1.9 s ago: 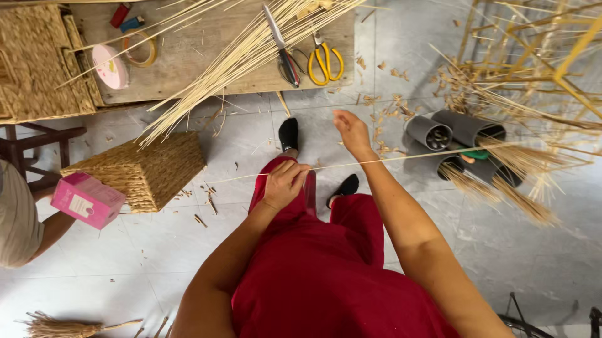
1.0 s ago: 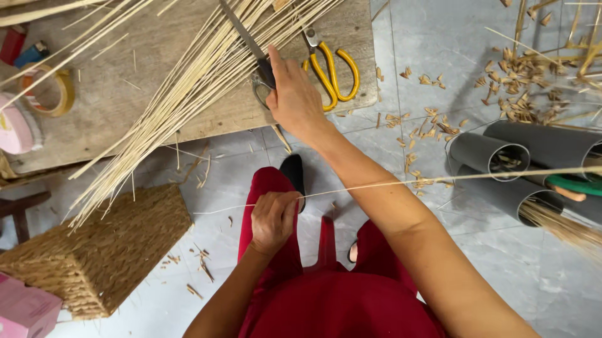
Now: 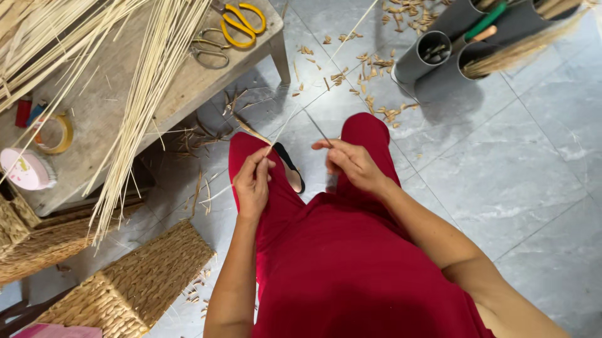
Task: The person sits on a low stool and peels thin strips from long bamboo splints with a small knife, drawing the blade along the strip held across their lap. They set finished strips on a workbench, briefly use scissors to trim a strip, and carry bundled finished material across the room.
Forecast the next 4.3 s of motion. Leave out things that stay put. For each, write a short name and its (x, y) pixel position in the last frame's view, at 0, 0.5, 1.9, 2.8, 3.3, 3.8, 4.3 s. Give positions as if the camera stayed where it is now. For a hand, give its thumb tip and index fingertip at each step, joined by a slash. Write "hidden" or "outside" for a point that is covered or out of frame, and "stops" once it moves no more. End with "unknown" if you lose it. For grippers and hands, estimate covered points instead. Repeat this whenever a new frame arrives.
thin bamboo strip: (301, 110) (319, 178) (350, 180) (332, 195) (305, 185) (305, 193) (314, 181)
black-handled knife: (326, 140) (319, 192) (402, 190) (430, 178) (342, 206) (370, 175) (314, 211)
left hand: (265, 160)/(268, 149) (272, 238)/(279, 230) (320, 185)/(327, 192) (300, 215)/(308, 211) (299, 201)/(302, 200) (243, 233)/(249, 230) (289, 215)/(298, 209)
right hand: (328, 152)/(313, 145) (331, 206)/(324, 176) (399, 178)/(388, 148) (431, 147)/(424, 137) (337, 204)/(331, 181) (365, 171)/(354, 158) (314, 210)/(301, 194)

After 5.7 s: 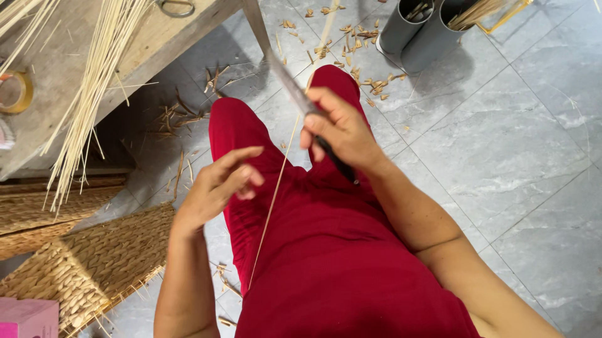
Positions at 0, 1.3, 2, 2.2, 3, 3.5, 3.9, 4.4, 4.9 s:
thin bamboo strip: (295, 131) (244, 136) (276, 140) (280, 142) (246, 150) (279, 144) (279, 151) (283, 133) (281, 145)
black-handled knife: (310, 115) (429, 67) (302, 140) (311, 135) (428, 79) (314, 134) (372, 92) (306, 139) (308, 138)
left hand: (246, 171)/(256, 156) (224, 169)/(233, 167) (261, 160)/(268, 156) (264, 159)/(271, 160) (230, 172)/(238, 173) (267, 156)/(277, 160) (248, 176)/(257, 181) (279, 141)/(282, 141) (275, 155)/(278, 154)
right hand: (308, 118)/(297, 103) (433, 47)/(421, 43) (300, 139)/(288, 122) (307, 131)/(295, 120) (427, 46)/(420, 36) (308, 129)/(296, 114) (372, 84)/(363, 75) (306, 138)/(294, 110) (302, 135)/(290, 116)

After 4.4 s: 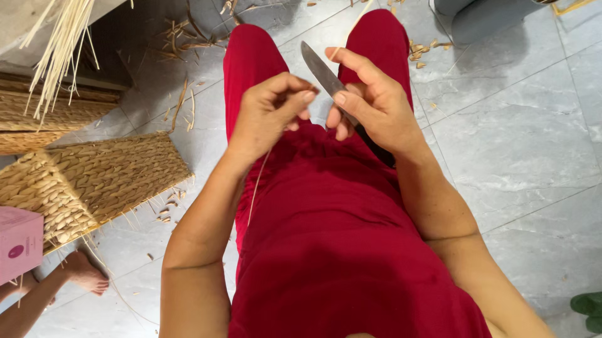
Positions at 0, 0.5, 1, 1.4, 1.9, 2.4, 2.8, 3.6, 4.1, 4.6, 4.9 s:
thin bamboo strip: (317, 84) (311, 98) (302, 98) (299, 103) (322, 95) (310, 102) (329, 92) (313, 102) (286, 93) (315, 98) (314, 93)
black-handled knife: (342, 98) (345, 98) (348, 97) (366, 85) (356, 96) (385, 77) (352, 98) (421, 63) (461, 53) (372, 78) (348, 93)
left hand: (309, 94)/(312, 94) (301, 109)/(304, 109) (284, 114)/(284, 108) (275, 126)/(275, 116) (305, 108)/(312, 102) (278, 124)/(283, 116) (315, 102)/(322, 102) (279, 126)/(284, 122) (267, 116)/(276, 115) (298, 112)/(307, 113) (295, 109)/(298, 107)
right hand: (344, 97)/(336, 59) (340, 93)/(330, 66) (343, 91)/(333, 67) (363, 76)/(355, 53) (354, 92)/(342, 71) (384, 74)/(376, 51) (351, 95)/(338, 76) (418, 52)/(408, 42) (466, 22)/outside (368, 70)/(359, 44) (346, 86)/(332, 72)

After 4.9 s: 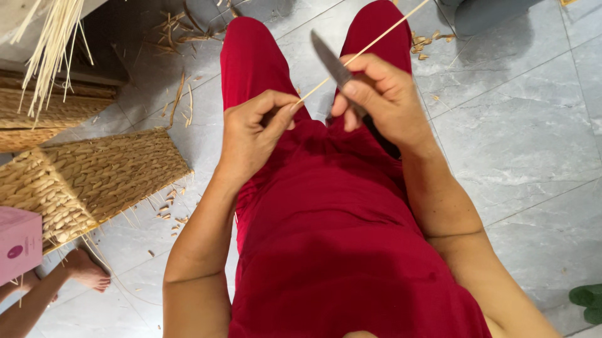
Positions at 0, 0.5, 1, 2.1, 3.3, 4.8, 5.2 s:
thin bamboo strip: (315, 89) (291, 102) (319, 86) (347, 63) (329, 74) (334, 79) (336, 76)
black-handled knife: (350, 88) (487, 48) (382, 70) (342, 91) (364, 88) (394, 68) (414, 60)
left hand: (295, 106)/(298, 103) (262, 121)/(266, 118) (297, 101)/(302, 100) (311, 91)/(316, 87) (311, 88)/(313, 84) (298, 99)/(301, 98) (292, 102)/(292, 101)
right hand: (348, 82)/(333, 67) (499, 7)/outside (381, 59)/(371, 34) (346, 91)/(335, 60) (367, 87)/(359, 48) (393, 60)/(387, 33) (417, 44)/(408, 32)

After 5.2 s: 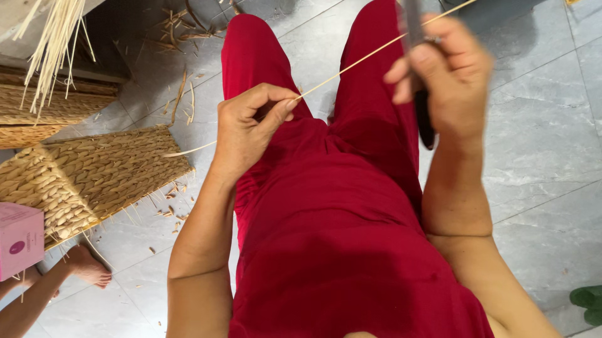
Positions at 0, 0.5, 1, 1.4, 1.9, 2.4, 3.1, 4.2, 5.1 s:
thin bamboo strip: (339, 74) (356, 66) (334, 76) (346, 75) (337, 76) (337, 77) (352, 66) (385, 39) (376, 46)
black-handled knife: (418, 58) (354, 88) (357, 85) (467, 52) (362, 87) (470, 52) (340, 94) (343, 89) (401, 64)
left hand: (294, 100)/(294, 99) (318, 93)/(322, 86) (306, 94)/(308, 92) (301, 97)/(303, 94) (298, 98)/(298, 98) (289, 101)/(287, 101) (316, 87)/(318, 82) (305, 89)/(307, 85) (292, 96)/(295, 93)
right hand: (421, 42)/(412, 30) (353, 87)/(342, 64) (358, 83)/(348, 63) (468, 36)/outside (361, 81)/(353, 58) (475, 16)/(466, 14) (343, 90)/(333, 68) (344, 89)/(335, 66) (396, 51)/(390, 24)

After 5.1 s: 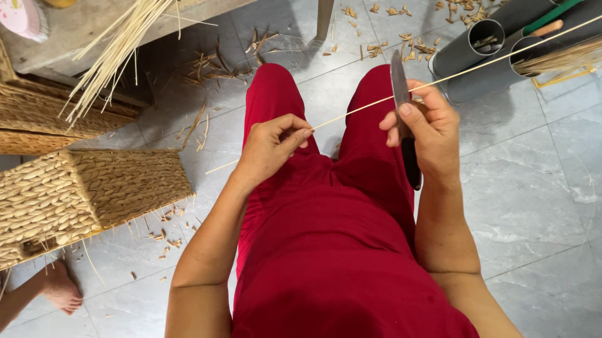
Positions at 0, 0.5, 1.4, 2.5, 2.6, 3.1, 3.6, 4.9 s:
thin bamboo strip: (386, 99) (380, 97) (381, 95) (385, 96) (383, 96) (380, 93) (353, 102) (358, 104)
black-handled knife: (405, 115) (413, 111) (358, 127) (351, 132) (360, 127) (356, 128) (405, 109) (387, 118)
left hand: (310, 131)/(313, 129) (305, 130)/(307, 127) (322, 127)/(324, 125) (326, 127)/(325, 124) (321, 129)/(320, 126) (317, 135)/(319, 124) (269, 139)/(274, 135) (314, 125)/(317, 123)
right hand: (402, 103)/(397, 83) (414, 96)/(410, 82) (359, 123)/(352, 107) (350, 128)/(340, 113) (360, 122)/(352, 107) (356, 124)/(349, 107) (405, 95)/(399, 81) (388, 109)/(385, 91)

